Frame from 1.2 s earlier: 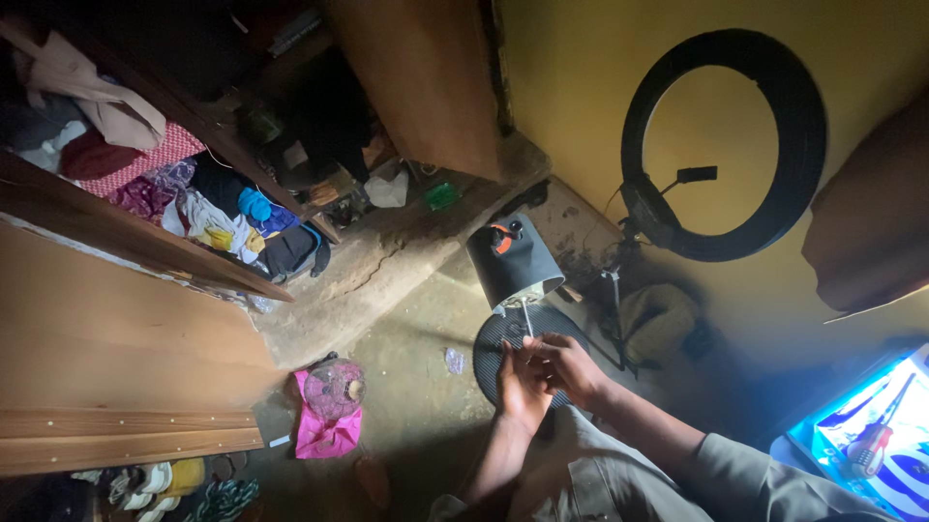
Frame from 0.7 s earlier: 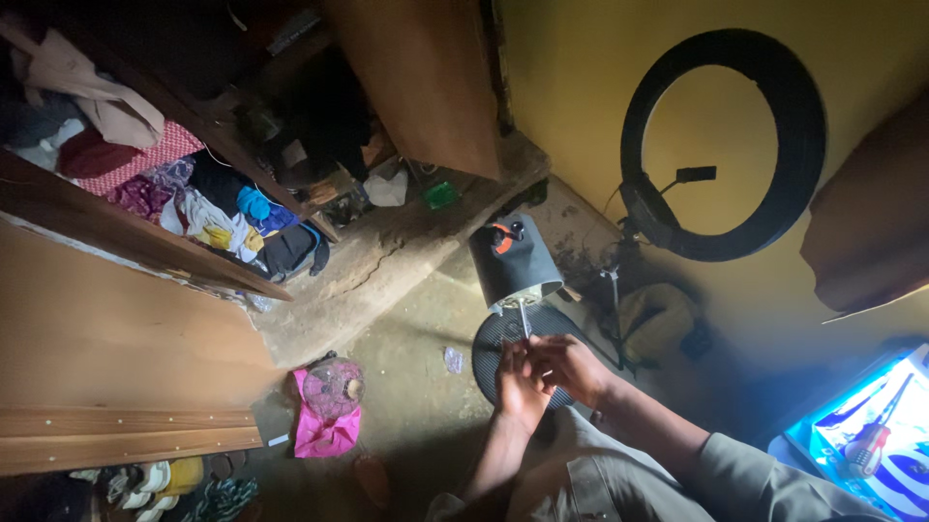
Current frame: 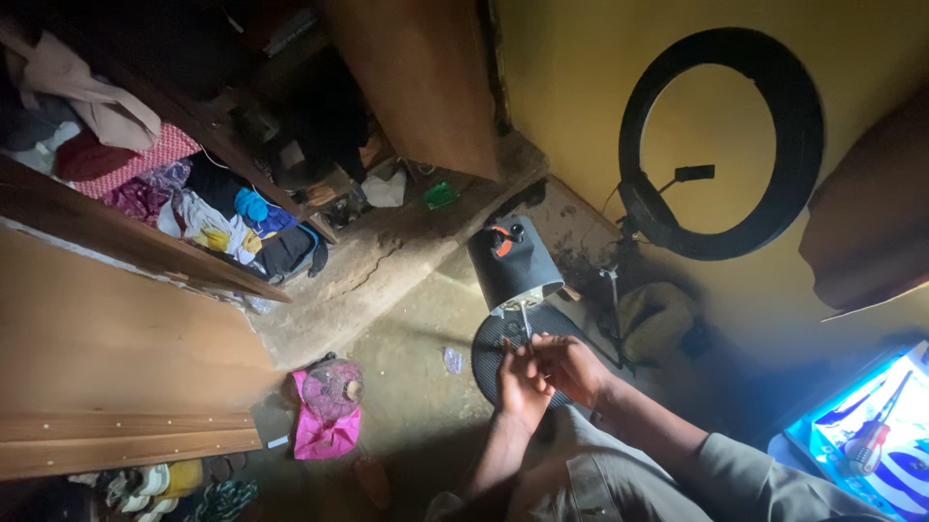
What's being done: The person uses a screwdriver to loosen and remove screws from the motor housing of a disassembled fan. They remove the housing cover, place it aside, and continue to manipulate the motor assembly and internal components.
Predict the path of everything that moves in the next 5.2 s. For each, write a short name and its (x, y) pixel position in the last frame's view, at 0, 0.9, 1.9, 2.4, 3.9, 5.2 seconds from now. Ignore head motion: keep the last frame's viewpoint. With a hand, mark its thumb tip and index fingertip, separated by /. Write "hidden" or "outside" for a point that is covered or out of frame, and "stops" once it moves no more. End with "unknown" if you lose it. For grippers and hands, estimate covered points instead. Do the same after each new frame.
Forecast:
left hand: (504, 342)/(537, 344) (504, 355)/(535, 353) (504, 352)/(534, 347) (554, 343)/(581, 353) (802, 363)/(813, 373) (875, 359)/(886, 373)
right hand: (539, 339)/(528, 354) (532, 340)/(530, 347) (547, 323)/(526, 342) (571, 353)/(568, 354) (914, 411)/(913, 410) outside

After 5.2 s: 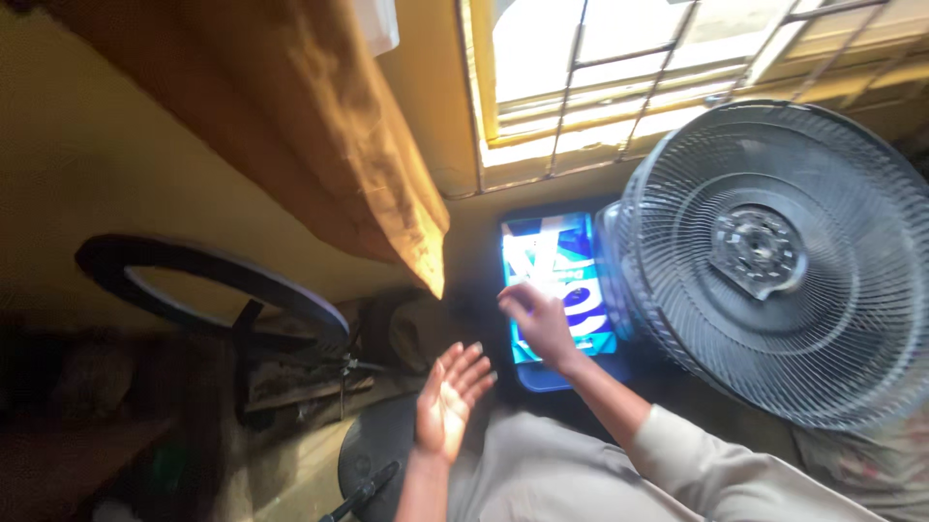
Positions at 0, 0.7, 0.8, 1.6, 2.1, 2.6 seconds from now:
round black plastic motor cover: (758, 249) (758, 249) (729, 248) (571, 411) outside outside
left hand: (437, 363)/(461, 344) (523, 375)/(546, 364) (518, 379)/(542, 369) (481, 424)/(482, 372) (424, 492)/(366, 475) outside
right hand: (505, 303)/(504, 296) (711, 262)/(771, 218) (701, 264)/(758, 219) (596, 345)/(593, 305) outside/(373, 479) outside

